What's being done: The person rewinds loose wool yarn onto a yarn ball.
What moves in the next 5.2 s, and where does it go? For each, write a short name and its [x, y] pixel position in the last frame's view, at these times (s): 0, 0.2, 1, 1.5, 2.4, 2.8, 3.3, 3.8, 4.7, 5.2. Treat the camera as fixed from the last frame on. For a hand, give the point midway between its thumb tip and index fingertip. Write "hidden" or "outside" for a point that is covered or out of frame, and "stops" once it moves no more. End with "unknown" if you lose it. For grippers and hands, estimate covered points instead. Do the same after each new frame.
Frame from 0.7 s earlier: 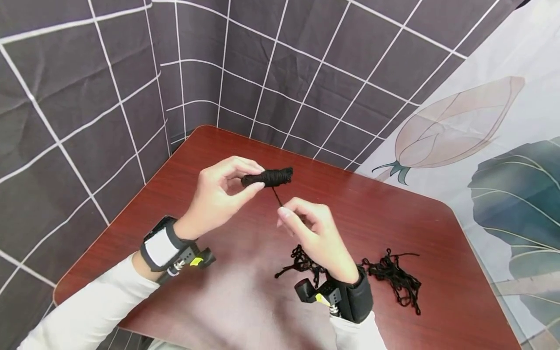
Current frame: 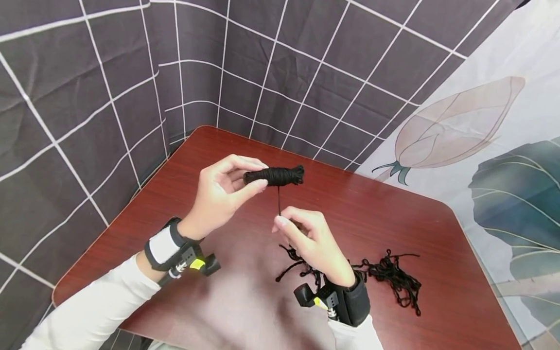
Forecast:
black yarn ball: [275, 176] [276, 195] [272, 193] [281, 191] [275, 177] [285, 220] [273, 188] [272, 183] [269, 175] [276, 206]
left hand: [266, 180] [273, 197] [270, 194] [273, 195] [267, 181] [276, 212] [270, 192] unknown
right hand: [280, 225] [293, 216] [281, 222] [278, 203] [269, 216] [293, 193] [272, 212] [275, 206] [269, 217] [281, 199]

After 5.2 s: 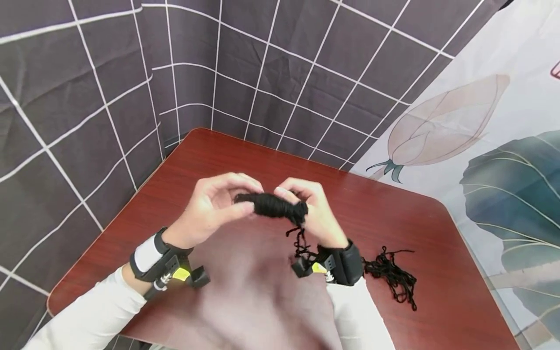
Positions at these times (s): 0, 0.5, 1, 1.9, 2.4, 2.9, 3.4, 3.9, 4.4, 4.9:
black yarn ball: [270, 205] [266, 190] [252, 183] [265, 207] [252, 189] [241, 167] [265, 212] [258, 190] [257, 187] [259, 193]
left hand: [261, 199] [259, 193] [258, 179] [270, 207] [257, 195] [246, 166] [269, 210] [261, 192] stops
right hand: [276, 198] [268, 209] [268, 209] [269, 179] [265, 193] [251, 233] [273, 188] [265, 192] [262, 208] [268, 189]

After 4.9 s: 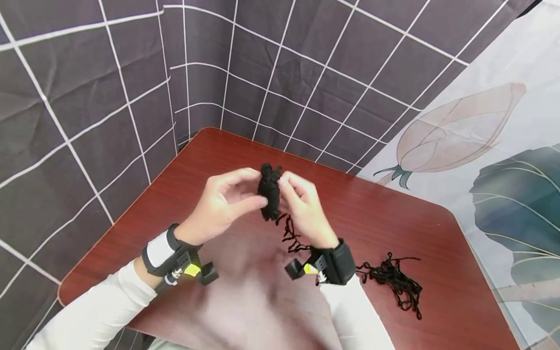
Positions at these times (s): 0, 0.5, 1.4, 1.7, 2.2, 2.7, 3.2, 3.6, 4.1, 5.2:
black yarn ball: [270, 193] [265, 182] [254, 166] [263, 178] [270, 193] [267, 189] [259, 183] [264, 192] [256, 179] [253, 176]
left hand: [270, 191] [266, 185] [258, 168] [266, 180] [271, 192] [267, 189] [261, 183] [264, 190] [258, 178] [257, 177]
right hand: [279, 189] [266, 207] [259, 232] [268, 224] [277, 189] [266, 207] [267, 197] [269, 198] [268, 201] [256, 220]

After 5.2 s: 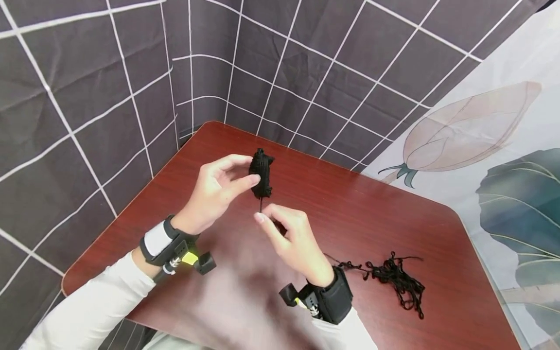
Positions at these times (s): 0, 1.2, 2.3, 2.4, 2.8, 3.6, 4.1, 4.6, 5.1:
black yarn ball: [260, 173] [279, 210] [271, 190] [267, 180] [273, 197] [272, 194] [269, 185] [273, 198] [265, 180]
loose black yarn: [397, 280] [400, 287] [389, 282] [386, 281] [395, 284] [390, 282] [383, 279] [393, 283] [385, 280]
left hand: [263, 174] [280, 200] [271, 185] [268, 177] [274, 191] [273, 190] [269, 182] [275, 193] [265, 176]
right hand: [262, 217] [285, 184] [278, 195] [273, 207] [274, 194] [278, 199] [274, 204] [286, 190] [271, 211]

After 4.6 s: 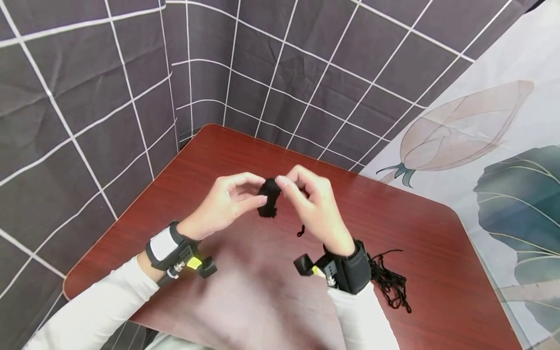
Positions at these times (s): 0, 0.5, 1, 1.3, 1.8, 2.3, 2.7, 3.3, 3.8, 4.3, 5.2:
black yarn ball: [270, 197] [261, 180] [272, 209] [264, 186] [273, 208] [259, 176] [273, 207] [267, 188] [272, 192] [271, 191] [268, 196]
loose black yarn: [386, 279] [380, 277] [384, 280] [378, 277] [382, 278] [368, 275] [374, 277] [359, 278] [318, 263] [303, 261] [283, 257]
left hand: [271, 193] [262, 177] [271, 202] [265, 184] [273, 201] [261, 174] [273, 200] [268, 185] [271, 186] [273, 186] [270, 191]
right hand: [282, 189] [268, 210] [278, 181] [265, 208] [279, 181] [267, 216] [279, 179] [272, 200] [272, 195] [280, 193] [275, 198]

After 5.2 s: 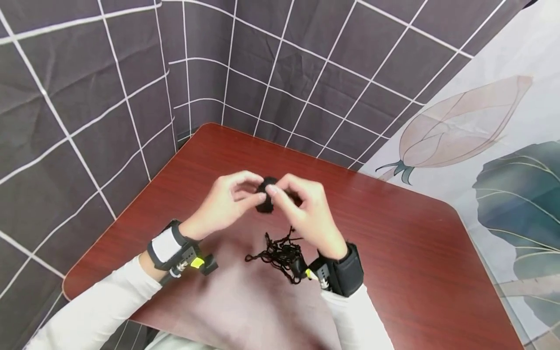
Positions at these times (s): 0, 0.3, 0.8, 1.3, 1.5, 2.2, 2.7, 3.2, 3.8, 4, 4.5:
black yarn ball: [267, 194] [270, 204] [263, 184] [271, 200] [259, 174] [273, 210] [263, 181] [269, 190] [272, 204] [265, 188] [274, 206]
left hand: [269, 189] [270, 196] [265, 180] [270, 192] [260, 173] [273, 202] [264, 179] [269, 186] [271, 197] [265, 183] [274, 198]
right hand: [274, 196] [274, 183] [270, 195] [277, 192] [268, 211] [282, 183] [270, 208] [273, 196] [278, 181] [269, 199] [283, 183]

